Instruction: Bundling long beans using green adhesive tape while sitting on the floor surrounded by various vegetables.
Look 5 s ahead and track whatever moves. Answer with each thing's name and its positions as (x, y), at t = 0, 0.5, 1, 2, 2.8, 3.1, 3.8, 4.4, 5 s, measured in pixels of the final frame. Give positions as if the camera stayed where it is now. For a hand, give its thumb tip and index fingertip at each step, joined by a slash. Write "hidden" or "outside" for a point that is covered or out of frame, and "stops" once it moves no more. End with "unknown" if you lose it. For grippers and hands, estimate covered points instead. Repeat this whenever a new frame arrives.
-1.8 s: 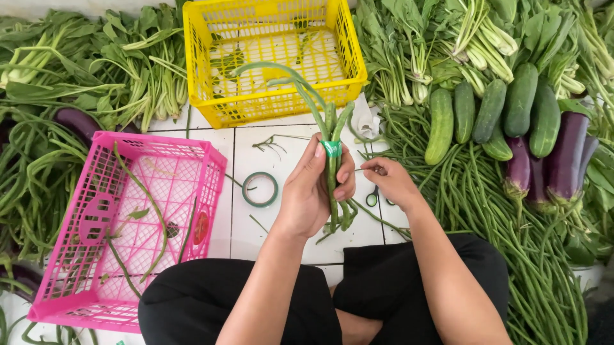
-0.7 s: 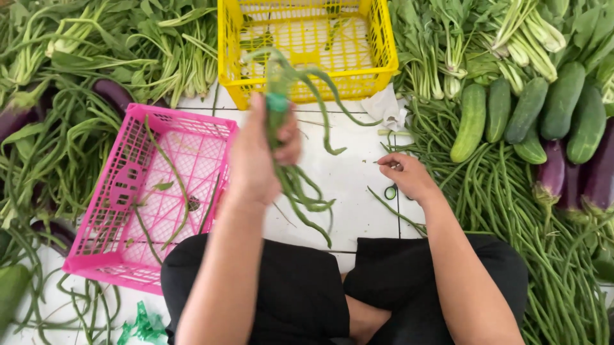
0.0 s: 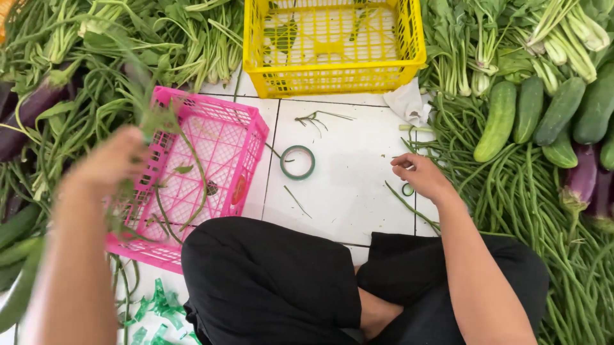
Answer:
taped bundle of long beans: (144, 149) (208, 186) (220, 188) (222, 161) stops
left hand: (132, 132)/(135, 133) (206, 185)/(214, 187) (225, 195)/(220, 194) (231, 175)/(235, 166) (337, 177)/(335, 182) (339, 173)/(336, 183) (337, 171)/(333, 178) (336, 170)/(332, 175) (342, 172)/(339, 177)
right hand: (396, 171)/(393, 167) (395, 175)/(392, 170) (390, 178)/(389, 173) (389, 174)/(389, 169) (401, 169)/(399, 164) (401, 171)/(399, 166) (491, 158)/(493, 153) (515, 198)/(529, 183) (512, 142)/(499, 146)

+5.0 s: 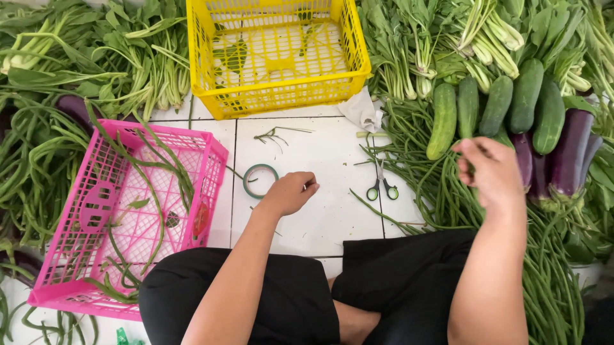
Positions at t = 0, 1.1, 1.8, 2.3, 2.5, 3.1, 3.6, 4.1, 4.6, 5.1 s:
long green bean: (468, 165) (301, 177) (306, 221) (303, 213) stops
long green bean: hidden hidden hidden hidden hidden hidden (488, 178) (461, 174) (378, 181) (333, 208)
left hand: (313, 186)/(310, 191) (272, 127)/(272, 118) (295, 181)/(287, 164) (292, 181)/(291, 168) (289, 176)/(288, 163) (290, 174)/(291, 160) (289, 176)/(291, 163) (291, 176)/(293, 164) stops
right hand: (466, 143)/(455, 147) (333, 226)/(335, 236) (309, 251)/(323, 258) (323, 244)/(336, 250) (403, 178)/(400, 175) (475, 187)/(486, 182) (482, 191)/(485, 192) (459, 173)/(455, 168) (379, 160)/(373, 140) (329, 197)/(328, 180)

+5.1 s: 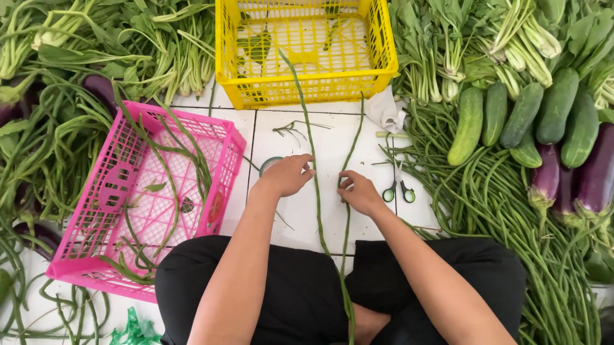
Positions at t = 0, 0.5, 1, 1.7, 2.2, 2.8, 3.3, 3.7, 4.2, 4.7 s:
long green bean: (346, 203) (346, 204) (333, 212) stops
long green bean: hidden hidden hidden hidden hidden (531, 188) (582, 222) (443, 225) (350, 226) (339, 228)
right hand: (342, 193)/(343, 176) (343, 202)/(332, 179) (348, 194)/(343, 183) (482, 197)/(492, 184) (488, 186)/(499, 187) (537, 160)/(539, 159) (612, 247)/(597, 257) unknown

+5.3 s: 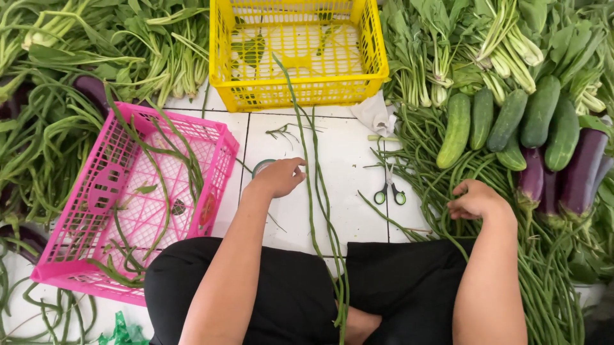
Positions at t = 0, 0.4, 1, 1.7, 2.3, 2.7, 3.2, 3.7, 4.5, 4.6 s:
long green bean: hidden (471, 193) (459, 142) (479, 172) (361, 155) (311, 176) stops
left hand: (299, 176)/(304, 165) (300, 175)/(303, 165) (300, 174)/(304, 164) (301, 175)/(304, 164) (302, 176)/(303, 165) (300, 175)/(302, 165) (299, 175)/(303, 165) (297, 175)/(303, 165) (269, 190)/(270, 192) (270, 190)/(271, 192)
right hand: (452, 207)/(455, 195) (468, 180)/(466, 174) (421, 189)/(474, 122) (445, 197)/(448, 193) (359, 169)/(350, 143) (351, 199)/(347, 189) (478, 177)/(491, 166) (468, 196)/(472, 196) (465, 189)/(472, 191) (465, 188)/(470, 192)

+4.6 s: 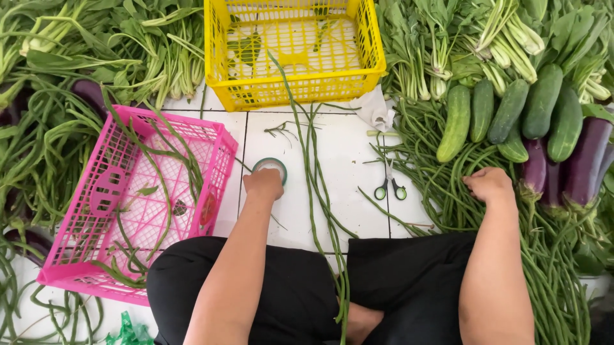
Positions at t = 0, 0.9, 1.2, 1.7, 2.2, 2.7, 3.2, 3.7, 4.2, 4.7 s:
long green bean: hidden (507, 188) (526, 194) (564, 214) (335, 210) (322, 210) (330, 198) (335, 202) stops
roll of green tape: (270, 172) (269, 173) (270, 174) (270, 172) (268, 171) (268, 171) (271, 169) (333, 146) (337, 154) (337, 154)
left hand: (271, 188)/(272, 190) (283, 182)/(278, 184) (285, 182)/(279, 183) (286, 180)/(280, 180) (285, 177)/(281, 174) (304, 173)/(311, 149) (273, 183)/(277, 182) (333, 174)/(332, 162) (337, 180)/(338, 173) (335, 180)/(337, 174)
right hand: (466, 182)/(472, 185) (512, 177)/(506, 181) (531, 168)/(517, 184) (573, 223)/(557, 212) (333, 209)/(340, 210) (325, 209)/(327, 215) (336, 189)/(334, 189) (350, 163)/(354, 136) (350, 165)/(351, 151) (348, 166)/(351, 151)

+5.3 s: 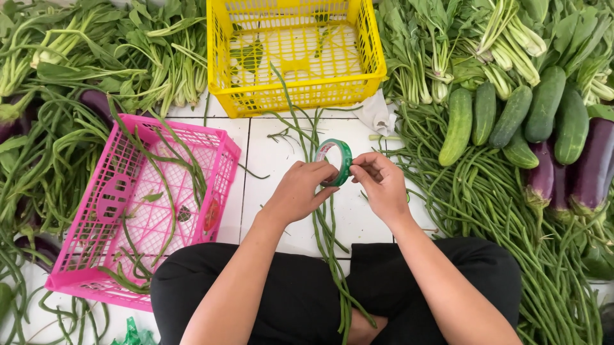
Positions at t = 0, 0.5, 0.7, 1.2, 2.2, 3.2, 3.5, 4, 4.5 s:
roll of green tape: (333, 163) (333, 163) (333, 164) (333, 166) (332, 165) (331, 166) (325, 166) (327, 169) (314, 174)
left hand: (333, 189)/(334, 183) (335, 189)/(334, 184) (335, 189)/(334, 185) (337, 191)/(335, 185) (337, 188)/(333, 182) (334, 188)/(332, 183) (336, 183)/(332, 179) (334, 179)/(331, 174) (329, 166)/(331, 165)
right hand: (352, 168)/(353, 165) (352, 168)/(355, 165) (353, 167)/(355, 165) (356, 166)/(354, 169) (352, 167)/(352, 159) (354, 165)/(351, 167) (357, 164)/(355, 169) (351, 170)/(370, 158) (361, 162)/(375, 153)

